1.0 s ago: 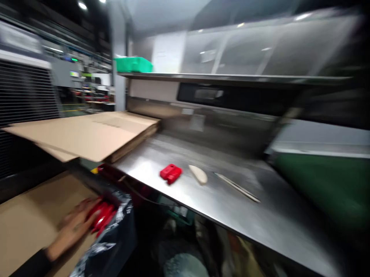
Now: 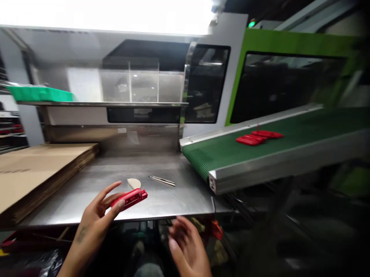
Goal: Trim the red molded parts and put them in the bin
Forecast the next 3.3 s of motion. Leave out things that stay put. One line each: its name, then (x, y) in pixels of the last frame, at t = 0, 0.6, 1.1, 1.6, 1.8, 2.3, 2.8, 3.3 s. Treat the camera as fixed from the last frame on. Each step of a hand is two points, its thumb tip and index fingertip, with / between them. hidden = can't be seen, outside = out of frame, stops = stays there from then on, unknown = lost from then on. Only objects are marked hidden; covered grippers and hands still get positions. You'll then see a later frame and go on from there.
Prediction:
red molded plastic part: (129, 199) (119, 255) (90, 274) (97, 273) (104, 269) (107, 262) (106, 250) (98, 254)
beige half-moon scraper: (134, 183) (134, 183) (128, 184) (108, 261) outside outside (118, 259) outside
left hand: (122, 200)/(118, 184) (87, 245)/(107, 226) (43, 261)/(73, 240) (65, 253)/(87, 236) (69, 251)/(90, 238) (75, 243)/(94, 234) (72, 244)/(92, 233) (74, 235)/(90, 226)
right hand: (171, 240)/(177, 213) outside/(114, 270) (125, 189)/(129, 185) outside/(99, 273) outside/(107, 272) outside/(105, 276) outside/(106, 273) outside/(115, 265)

